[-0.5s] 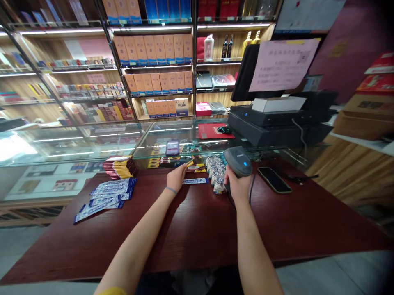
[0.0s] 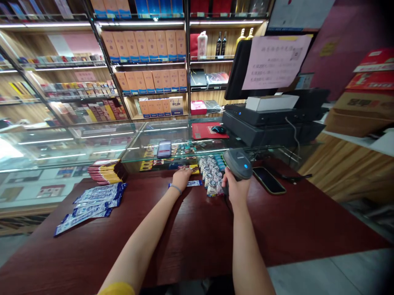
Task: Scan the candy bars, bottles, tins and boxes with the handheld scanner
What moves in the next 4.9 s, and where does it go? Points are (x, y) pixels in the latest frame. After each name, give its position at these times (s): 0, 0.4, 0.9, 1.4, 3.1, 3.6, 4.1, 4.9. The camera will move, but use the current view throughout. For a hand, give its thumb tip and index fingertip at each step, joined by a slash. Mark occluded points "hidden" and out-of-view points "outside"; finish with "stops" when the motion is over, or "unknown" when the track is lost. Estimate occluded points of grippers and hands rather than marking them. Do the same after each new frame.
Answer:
gray handheld barcode scanner: (238, 164) (228, 166) (217, 168) hidden (171, 193) (172, 189) (200, 170) (237, 165)
red and yellow candy bar: hidden hidden hidden (108, 165) (142, 177) (142, 176) (156, 173) (191, 167)
left hand: (190, 173)/(192, 173) (191, 174)/(196, 171) (159, 171)/(162, 164) (111, 177)/(116, 164) (135, 182)/(134, 180) (139, 182)/(135, 179) (153, 175)/(153, 173) (190, 174)/(194, 170)

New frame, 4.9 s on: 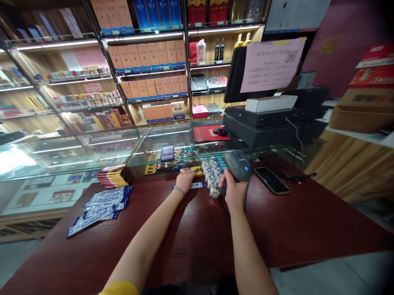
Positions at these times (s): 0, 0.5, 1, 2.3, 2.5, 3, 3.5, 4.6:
gray handheld barcode scanner: (238, 166) (236, 166) (223, 168) (177, 187) (179, 188) (171, 195) (171, 196) (217, 168)
red and yellow candy bar: hidden hidden hidden (109, 170) (114, 173) (149, 182) (147, 182) (189, 169)
left hand: (193, 176)/(197, 173) (198, 177)/(199, 173) (179, 176)/(179, 166) (105, 176)/(106, 170) (109, 178)/(107, 174) (145, 188)/(142, 184) (143, 187)/(141, 182) (185, 173)/(183, 172)
right hand: (224, 168)/(225, 176) (223, 168)/(224, 178) (211, 171)/(213, 181) (172, 197)/(177, 186) (173, 198)/(179, 184) (175, 204)/(175, 188) (175, 206)/(175, 192) (206, 172)/(210, 174)

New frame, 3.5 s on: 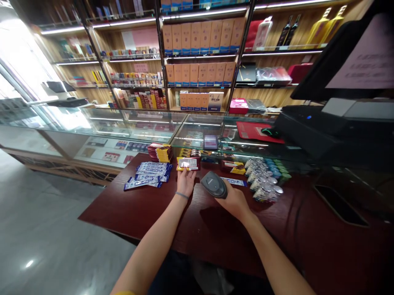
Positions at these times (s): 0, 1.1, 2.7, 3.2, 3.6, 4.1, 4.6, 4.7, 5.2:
gray handheld barcode scanner: (214, 184) (286, 171) (270, 169) (226, 175) (214, 178) (222, 177) (216, 183) (217, 183) (231, 174)
red and yellow candy bar: (188, 164) (234, 163) stops
red and yellow candy bar: hidden hidden hidden hidden (160, 148) (183, 156) (193, 164) (192, 164) (200, 163)
left hand: (186, 168)/(184, 163) (231, 166)/(229, 165) (203, 159)/(203, 151) (168, 157)/(167, 146) (162, 156)/(166, 151) (179, 158)/(177, 156) (189, 166)/(187, 162) (189, 166)/(188, 162) (198, 165)/(195, 163)
right hand: (217, 195)/(218, 182) (270, 171)/(270, 175) (256, 173)/(256, 183) (220, 183)/(224, 177) (212, 187)/(214, 179) (221, 186)/(224, 177) (220, 193)/(220, 182) (220, 193)/(220, 182) (229, 184)/(234, 172)

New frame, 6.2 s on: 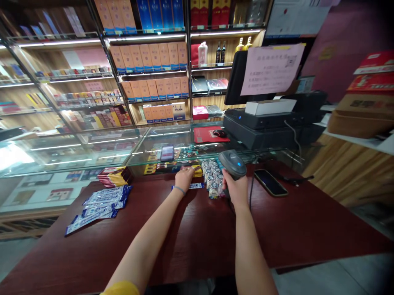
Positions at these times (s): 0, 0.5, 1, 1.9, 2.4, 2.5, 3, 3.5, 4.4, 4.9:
gray handheld barcode scanner: (233, 163) (231, 163) (207, 165) (179, 179) (190, 181) (195, 180) (179, 189) (183, 185) (232, 161) (235, 160)
red and yellow candy bar: hidden hidden hidden (116, 172) (144, 169) (152, 171) (150, 175) (150, 174) (193, 167) (195, 166)
left hand: (195, 173)/(194, 173) (199, 178)/(199, 171) (166, 174)/(165, 165) (118, 178)/(123, 171) (134, 173)/(134, 171) (143, 175)/(144, 175) (141, 179)/(143, 177) (146, 179)/(144, 176) (191, 173)/(194, 174) (196, 175)/(201, 169)
right hand: (221, 169)/(226, 174) (221, 169)/(225, 176) (196, 173)/(202, 173) (175, 188)/(180, 174) (186, 189)/(190, 177) (190, 190)/(194, 178) (181, 199)/(181, 185) (183, 196)/(184, 183) (220, 166)/(223, 177) (224, 165)/(225, 176)

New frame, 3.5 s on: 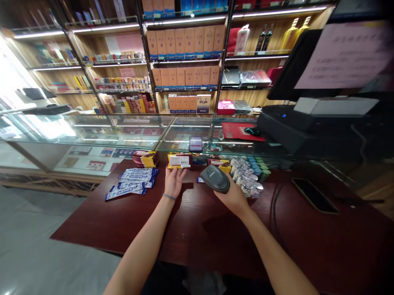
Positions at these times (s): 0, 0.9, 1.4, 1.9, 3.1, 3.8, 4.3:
gray handheld barcode scanner: (215, 179) (283, 163) (287, 163) (278, 163) (203, 179) (214, 180) (206, 184)
red and yellow candy bar: (179, 161) (223, 162) stops
red and yellow candy bar: hidden hidden hidden hidden (147, 155) (174, 163) (176, 164)
left hand: (177, 165)/(174, 162) (220, 168)/(224, 169) (225, 170)/(230, 166) (212, 167)/(217, 161) (148, 162)/(152, 157) (169, 165)/(169, 163) (171, 167)/(173, 164)
right hand: (215, 189)/(216, 177) (267, 166)/(267, 179) (270, 165)/(269, 178) (262, 166)/(262, 179) (200, 189)/(202, 180) (210, 188)/(214, 178) (208, 195)/(208, 184)

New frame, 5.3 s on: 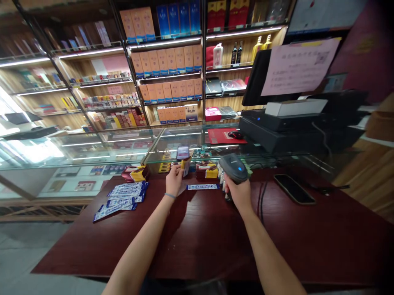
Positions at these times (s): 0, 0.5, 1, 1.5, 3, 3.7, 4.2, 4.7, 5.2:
gray handheld barcode scanner: hidden (255, 165) (257, 165) (254, 164) (192, 186) (196, 186) (191, 192) (199, 183) (236, 167)
red and yellow candy bar: (184, 166) (209, 166) stops
red and yellow candy bar: hidden hidden hidden hidden (135, 170) (161, 175) (162, 175) (165, 174) (187, 161)
left hand: (183, 170)/(183, 167) (207, 173)/(209, 172) (209, 175)/(213, 169) (210, 177)/(213, 167) (137, 177)/(141, 172) (154, 178)/(157, 175) (155, 179)/(158, 174) (163, 177)/(162, 177) (184, 169)/(184, 166)

